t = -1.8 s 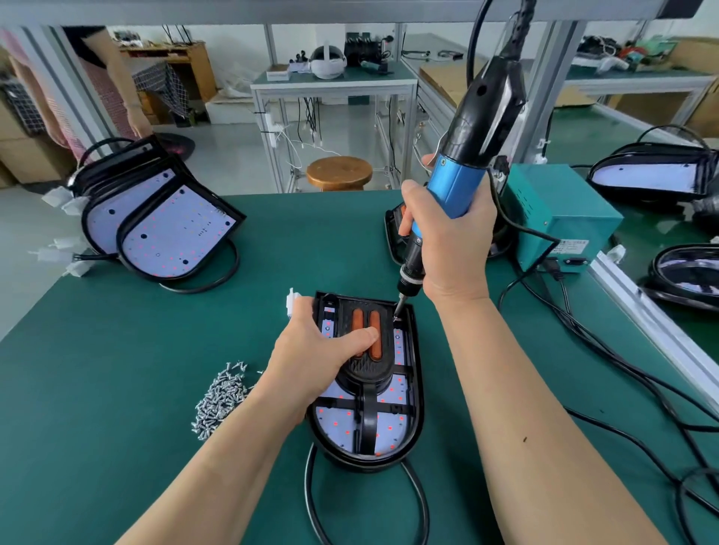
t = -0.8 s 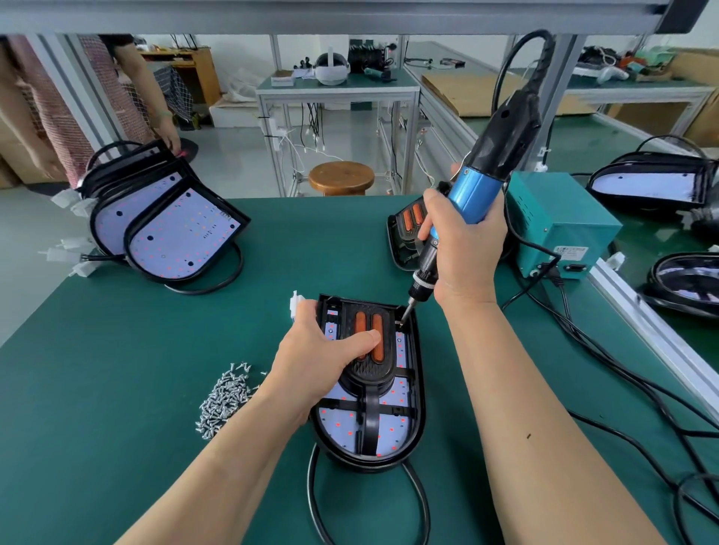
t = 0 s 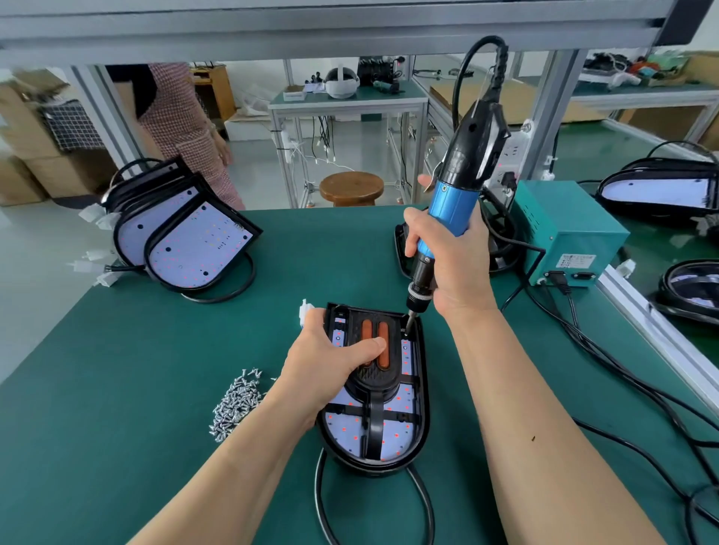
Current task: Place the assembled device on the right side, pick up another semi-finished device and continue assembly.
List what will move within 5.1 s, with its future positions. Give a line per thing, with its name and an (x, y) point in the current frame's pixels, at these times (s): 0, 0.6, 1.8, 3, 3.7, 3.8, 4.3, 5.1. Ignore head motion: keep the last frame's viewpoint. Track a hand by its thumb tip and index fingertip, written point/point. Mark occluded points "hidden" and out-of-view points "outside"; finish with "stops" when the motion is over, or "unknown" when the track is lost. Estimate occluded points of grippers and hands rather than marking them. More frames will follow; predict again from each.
blue and black electric screwdriver: (455, 202) (521, 286) (560, 352) (563, 362) (600, 312) (575, 292) (521, 276) (491, 272)
black lamp device with orange strips: (374, 387) (375, 386) (370, 410) (370, 410) (376, 387) stops
left hand: (385, 343)/(351, 325) (379, 323)/(350, 329) (374, 393)/(369, 383) (388, 417)/(404, 398) (384, 374)/(320, 333) (393, 379)/(337, 344) (388, 379)/(346, 357) (384, 375)/(347, 357)
right hand: (408, 210)/(422, 184) (515, 248)/(505, 252) (562, 300)/(548, 323) (560, 309)/(550, 332) (564, 272)/(572, 277) (539, 257)/(548, 263) (477, 253)/(487, 251) (441, 267)/(456, 268)

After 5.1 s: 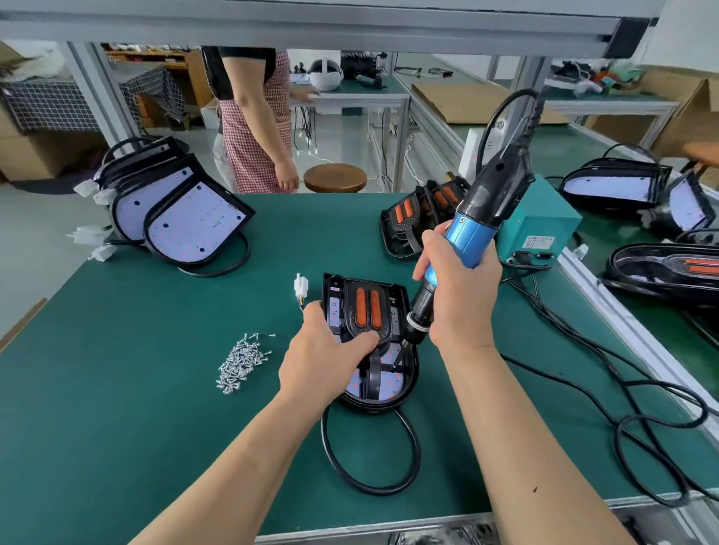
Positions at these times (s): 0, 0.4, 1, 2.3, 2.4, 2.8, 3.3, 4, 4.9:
blue and black electric screwdriver: (469, 239) (447, 235) (523, 265) (480, 306) (480, 306) (477, 307) (486, 305) stops
left hand: (377, 332)/(342, 320) (377, 332)/(344, 320) (378, 332)/(345, 321) (265, 334)/(268, 337) (256, 326)/(258, 332) (299, 324)/(298, 309) (390, 358)/(401, 334) stops
right hand: (427, 236)/(440, 237) (405, 241)/(415, 228) (494, 235)/(503, 237) (488, 271)/(467, 278) (491, 271)/(468, 278) (489, 271)/(471, 279) (507, 272)/(479, 279) (505, 272)/(479, 278) (500, 269)/(476, 279)

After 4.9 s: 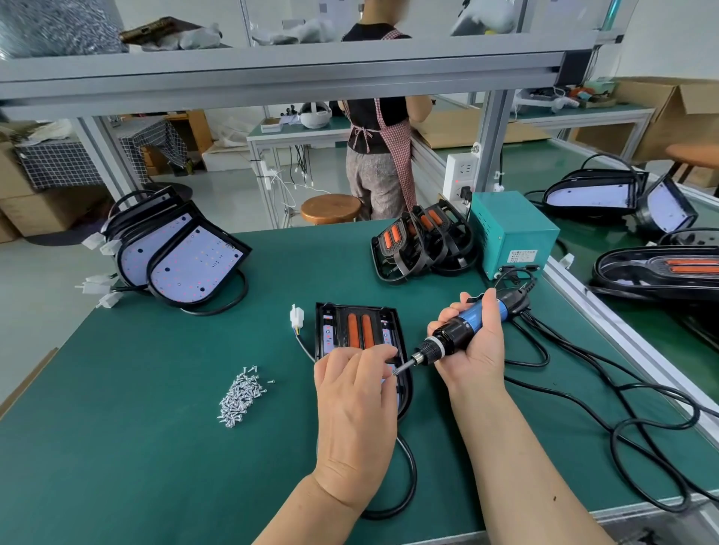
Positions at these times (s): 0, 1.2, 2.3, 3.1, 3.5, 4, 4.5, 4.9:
blue and black electric screwdriver: (472, 320) (467, 320) (396, 255) (348, 258) (362, 255) (349, 257) (364, 264) (465, 277)
left hand: (381, 377)/(391, 356) (350, 341)/(330, 338) (344, 342)/(342, 340) (336, 340)/(334, 350) (338, 336)/(333, 352) (337, 342)/(333, 352) (341, 339)/(336, 352) (344, 338)/(343, 338)
right hand: (483, 286)/(462, 296) (473, 284)/(455, 295) (369, 235)/(376, 243) (308, 257)/(314, 245) (324, 254)/(330, 245) (309, 270)/(319, 260) (322, 264)/(325, 240) (450, 246)/(444, 250)

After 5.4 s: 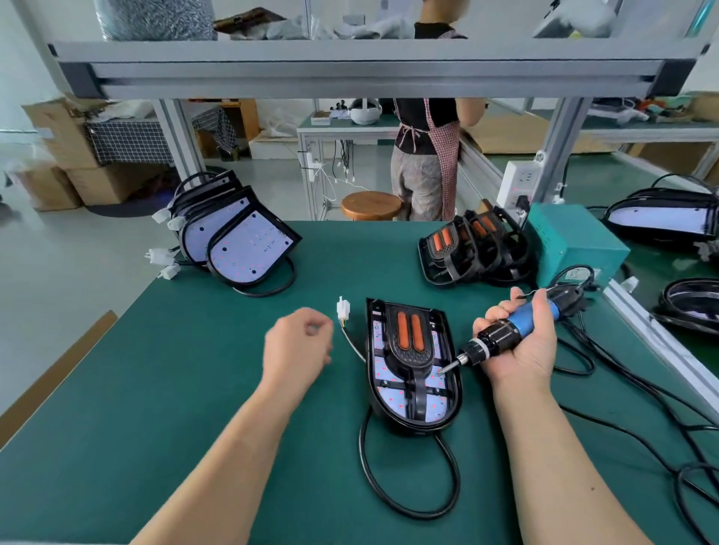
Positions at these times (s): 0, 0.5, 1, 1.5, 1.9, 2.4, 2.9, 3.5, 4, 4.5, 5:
blue and black electric screwdriver: (522, 320) (519, 322) (527, 320) (526, 321) (526, 320) (523, 320) (523, 320) (523, 283) (457, 205) (442, 206) (422, 203)
left hand: (326, 324)/(334, 327) (320, 365)/(314, 363) (398, 337)/(412, 326) (426, 354)/(440, 346) (429, 357)/(446, 350) (420, 354)/(440, 347) (441, 350)/(432, 325) (405, 348)/(384, 316) (397, 344)/(395, 310) (397, 341)/(395, 313) (398, 340)/(397, 318)
right hand: (533, 288)/(513, 293) (532, 287)/(512, 294) (542, 288)/(518, 294) (546, 290)/(521, 294) (545, 289)/(520, 294) (540, 287)/(518, 294) (539, 287)/(517, 294) (533, 247)/(515, 256) (436, 182)/(444, 191) (417, 190)/(424, 197) (388, 200)/(399, 195)

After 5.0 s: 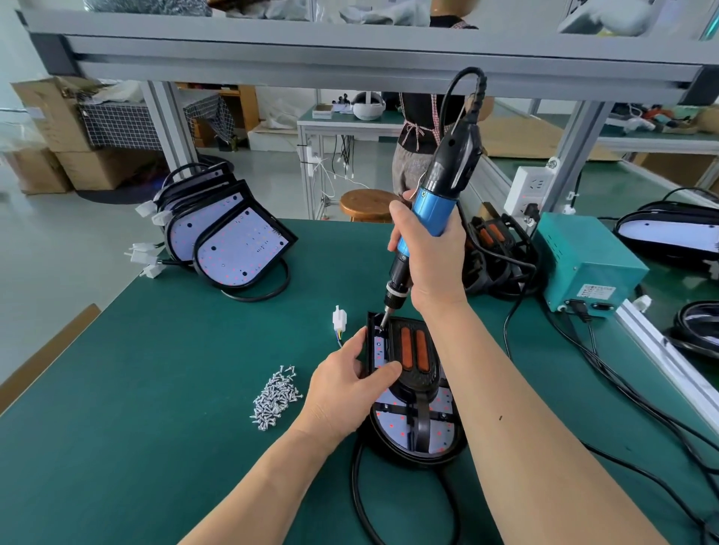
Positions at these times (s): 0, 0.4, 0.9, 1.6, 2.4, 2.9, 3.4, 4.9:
blue and black electric screwdriver: (431, 211) (433, 214) (412, 213) (529, 190) (548, 352) (554, 358) stops
black lamp device with orange strips: (415, 387) (413, 386) (411, 385) (416, 387) (418, 389) (411, 388) (406, 376) outside
left hand: (399, 361)/(398, 334) (400, 363)/(396, 338) (401, 362)/(382, 328) (401, 363)/(400, 335) (384, 360)/(392, 356) (376, 359)/(389, 362) (372, 365)/(381, 330) (457, 388)/(445, 339)
right hand: (394, 206)/(406, 200) (395, 211)/(408, 209) (374, 218)/(382, 209) (487, 170)/(495, 181) (523, 354)/(564, 341) (475, 372)/(487, 355) (420, 371)/(406, 368) outside

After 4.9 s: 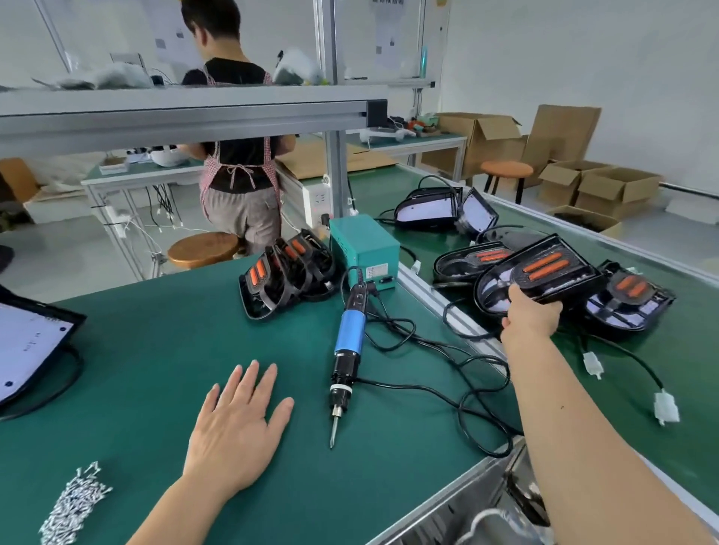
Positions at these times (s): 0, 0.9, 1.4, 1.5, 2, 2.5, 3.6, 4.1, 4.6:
black lamp device with orange strips: (537, 278) (439, 265) (439, 265) (439, 265) hidden hidden hidden hidden hidden
black lamp housing with white LED board: (25, 346) (25, 346) (25, 346) (25, 346) (25, 346) (25, 346) (26, 360) (90, 366) (159, 375)
left hand: (284, 395)/(268, 356) (289, 392)/(272, 355) (238, 383)/(235, 356) (225, 385)/(219, 354) (158, 361)/(159, 330) outside outside outside outside
right hand: (512, 282)/(540, 290) (410, 301)/(434, 278) (233, 353)/(234, 332) (229, 358)/(223, 346) (230, 366)/(211, 366) (99, 345)/(128, 324) (69, 343)/(93, 332) (137, 345)/(160, 330) (204, 327)/(205, 335)

